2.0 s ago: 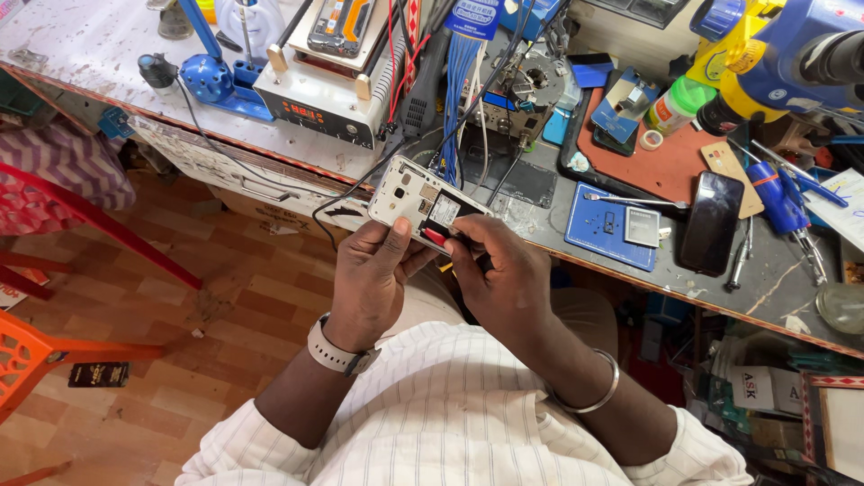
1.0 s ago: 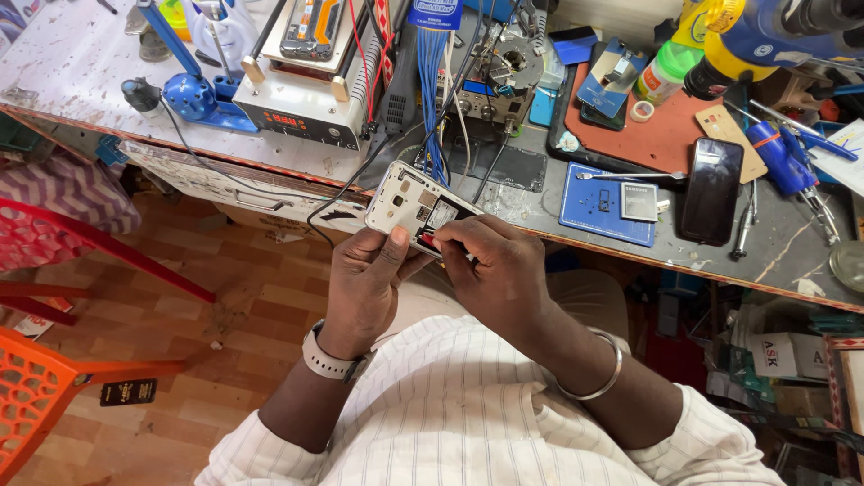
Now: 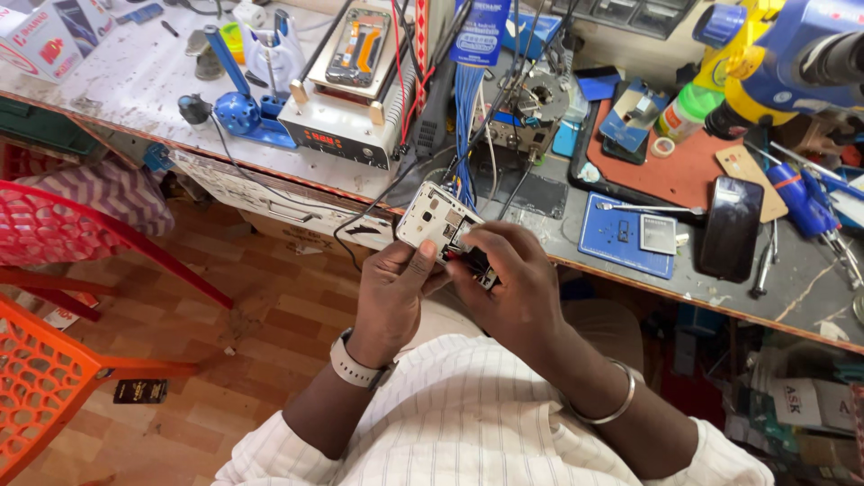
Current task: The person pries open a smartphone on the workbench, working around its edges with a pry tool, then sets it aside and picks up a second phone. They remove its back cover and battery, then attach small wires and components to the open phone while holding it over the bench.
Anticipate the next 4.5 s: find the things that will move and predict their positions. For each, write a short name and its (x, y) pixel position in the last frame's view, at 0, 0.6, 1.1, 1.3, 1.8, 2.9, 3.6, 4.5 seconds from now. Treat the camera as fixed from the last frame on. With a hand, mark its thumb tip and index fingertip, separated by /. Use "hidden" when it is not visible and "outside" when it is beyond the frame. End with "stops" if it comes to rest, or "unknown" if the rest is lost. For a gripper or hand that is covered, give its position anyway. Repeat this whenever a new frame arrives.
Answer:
white phone with open back: (448, 234) (457, 236) (455, 235) (457, 236) (459, 241) (440, 250) stops
power lead with red and black alligator clips: (459, 259) (472, 266) hidden hidden hidden hidden hidden (449, 276)
left hand: (427, 244)/(446, 244) (446, 257)/(455, 284) (426, 255)/(456, 274) (435, 258)/(460, 280) (456, 272)/(463, 234) (439, 279)/(427, 208) (440, 279)/(428, 206) (409, 258)/(405, 199)
right hand: (452, 266)/(470, 233) (452, 270)/(485, 207) (461, 274)/(477, 203) (463, 276)/(480, 208) (464, 271)/(466, 206) (443, 285)/(452, 216) (442, 282)/(453, 216) (456, 289)/(459, 255)

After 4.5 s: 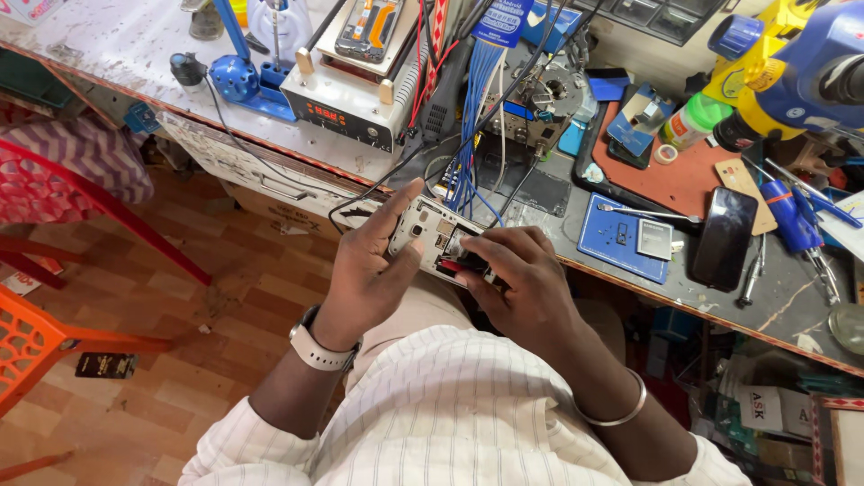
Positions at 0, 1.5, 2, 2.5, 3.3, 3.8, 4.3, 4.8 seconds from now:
left hand: (413, 245)/(414, 184) (418, 248)/(419, 188) (419, 248)/(421, 189) (416, 245)/(417, 185) (434, 267)/(440, 206) (432, 268)/(436, 208) stops
right hand: (459, 279)/(464, 245) (459, 275)/(465, 265) (461, 274)/(466, 264) (440, 294)/(470, 221) (443, 292)/(461, 219) (442, 290)/(459, 219) (439, 291)/(452, 221) (438, 288)/(448, 220)

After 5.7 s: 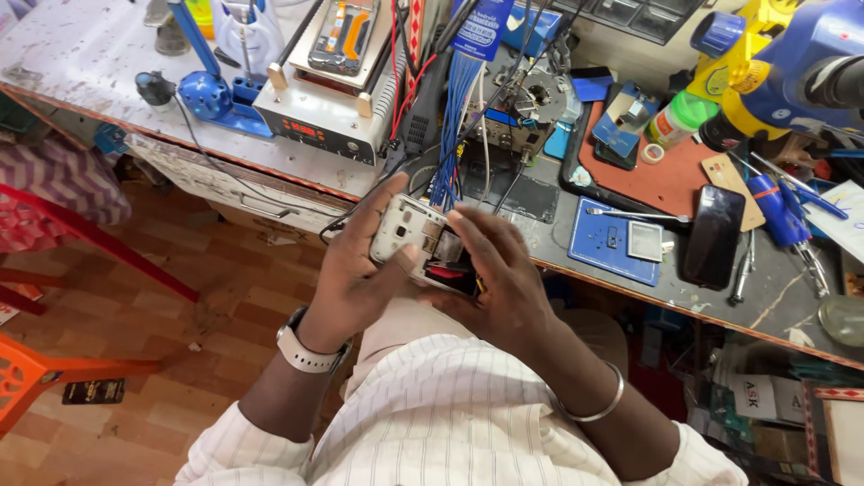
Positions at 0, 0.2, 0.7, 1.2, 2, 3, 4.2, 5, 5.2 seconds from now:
white phone with open back: (428, 247) (428, 242) (450, 248) (444, 259) (406, 274) (431, 271) (407, 274) (427, 267) (432, 268)
Samsung phone battery: (644, 242) (644, 242) (644, 242) (644, 242) (644, 242) (641, 242) (666, 248) (635, 233) (631, 242)
power lead with red and black alligator clips: (444, 273) (442, 270) (454, 274) (457, 282) (420, 295) (446, 290) (422, 292) (438, 286) (445, 286)
left hand: (412, 250)/(400, 180) (412, 244)/(402, 174) (434, 248)/(437, 182) (430, 259)/(425, 191) (395, 281)/(384, 210) (408, 269)/(400, 210) (383, 275)/(370, 214) (400, 267)/(387, 198) (409, 271)/(400, 202)
right hand: (425, 302)/(455, 216) (446, 292)/(457, 245) (458, 284)/(469, 266) (469, 265)/(475, 255) (430, 280)/(437, 269) (628, 248)/(671, 241) (672, 266)/(683, 251) (628, 225)/(654, 215) (491, 292)/(513, 253)

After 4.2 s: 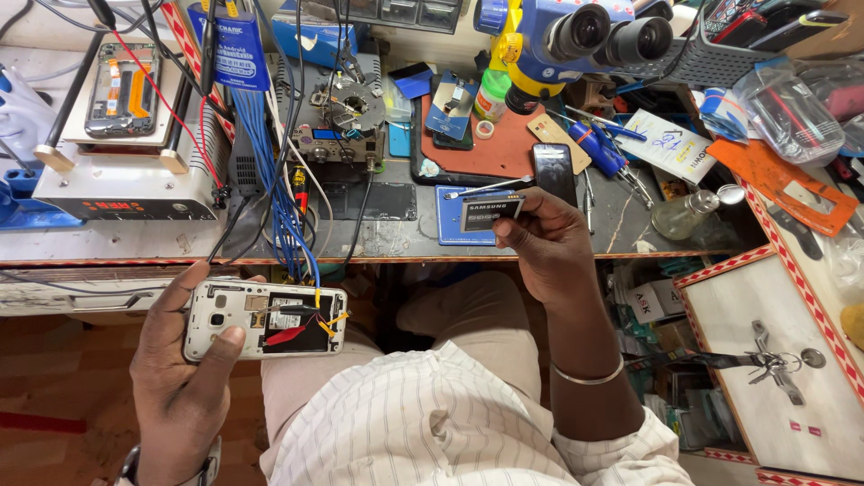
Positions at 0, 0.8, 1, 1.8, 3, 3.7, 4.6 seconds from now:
white phone with open back: (266, 320) (270, 308) (275, 307) (269, 315) (269, 310) (268, 311) (280, 309)
Samsung phone battery: (490, 212) (485, 203) (470, 212) stops
left hand: (236, 331)/(200, 273) (241, 319)/(197, 253) (251, 319)/(213, 253) (248, 322)/(209, 258) (246, 320)/(204, 259) (245, 323)/(203, 261) (262, 318)/(227, 255)
right hand: (504, 225)/(508, 209) (478, 198)/(496, 182) (354, 307)/(360, 263) (315, 310)/(309, 290) (309, 334)/(295, 324) (302, 341)/(301, 303) (305, 308)/(302, 294)

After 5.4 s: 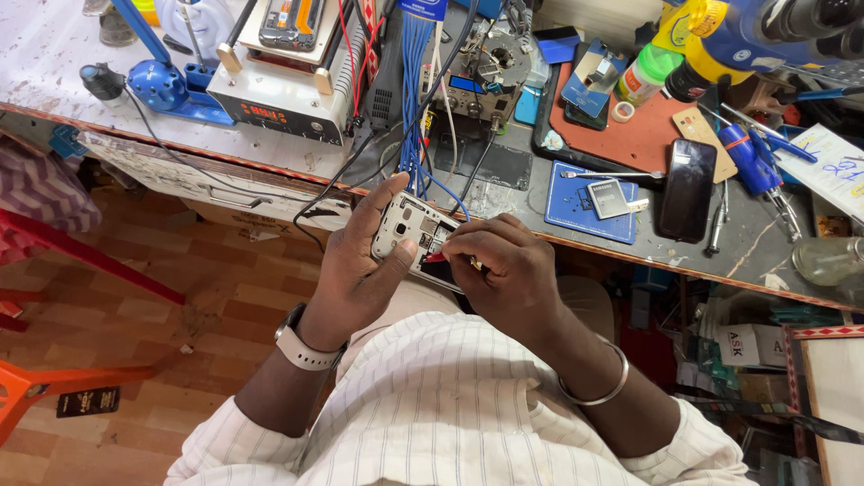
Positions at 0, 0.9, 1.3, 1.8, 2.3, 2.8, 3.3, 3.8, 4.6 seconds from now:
white phone with open back: (425, 242) (432, 241) (425, 228) (437, 221) (422, 227) (410, 227) stops
power lead with red and black alligator clips: (435, 257) (441, 259) (440, 240) (454, 228) (435, 233) (424, 234) stops
left hand: (409, 244)/(399, 177) (417, 246)/(413, 176) (400, 224)/(387, 164) (414, 251)/(387, 160) (403, 258)/(390, 207) (388, 260)/(371, 217) (389, 262)/(372, 217) (386, 266)/(369, 215) (393, 260)/(375, 204)
right hand: (450, 254)/(450, 249) (447, 258)/(450, 241) (447, 290)/(513, 196) (475, 260)/(482, 208) (460, 265)/(468, 209) (450, 263)/(458, 206) stops

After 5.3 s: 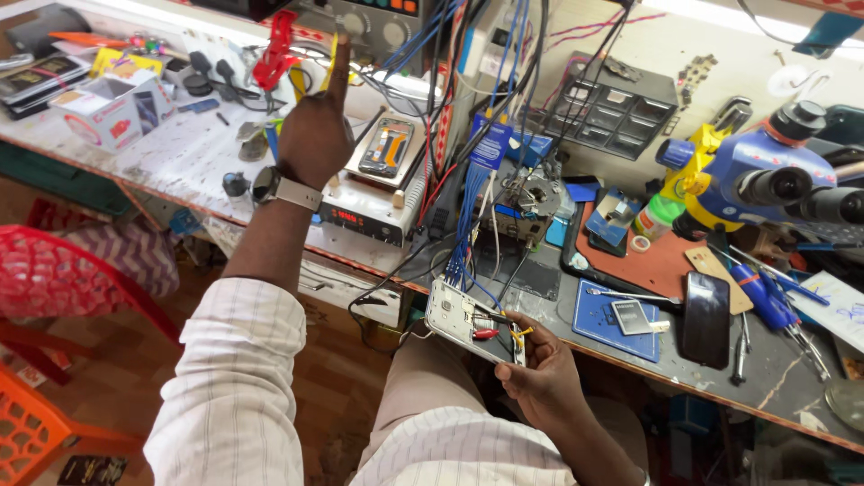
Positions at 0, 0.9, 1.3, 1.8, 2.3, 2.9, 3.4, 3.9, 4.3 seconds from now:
white phone with open back: (475, 325) (475, 338) (495, 321) (484, 317) (478, 310) (446, 324) stops
power lead with red and black alligator clips: (486, 333) (487, 347) (508, 331) (499, 328) (488, 320) (456, 327) (458, 331) stops
left hand: (338, 115)/(336, 21) (354, 108)/(349, 33) (354, 102)/(351, 26) (354, 101)/(354, 25) (432, 314)/(425, 244) (424, 350)/(423, 291) (428, 351)/(427, 295) (429, 356)/(426, 304) (427, 351)/(429, 294)
right hand: (504, 367)/(502, 313) (502, 377)/(505, 328) (520, 363)/(523, 318) (510, 355)/(513, 313) (500, 353)/(506, 307) (473, 360)/(474, 311) stops

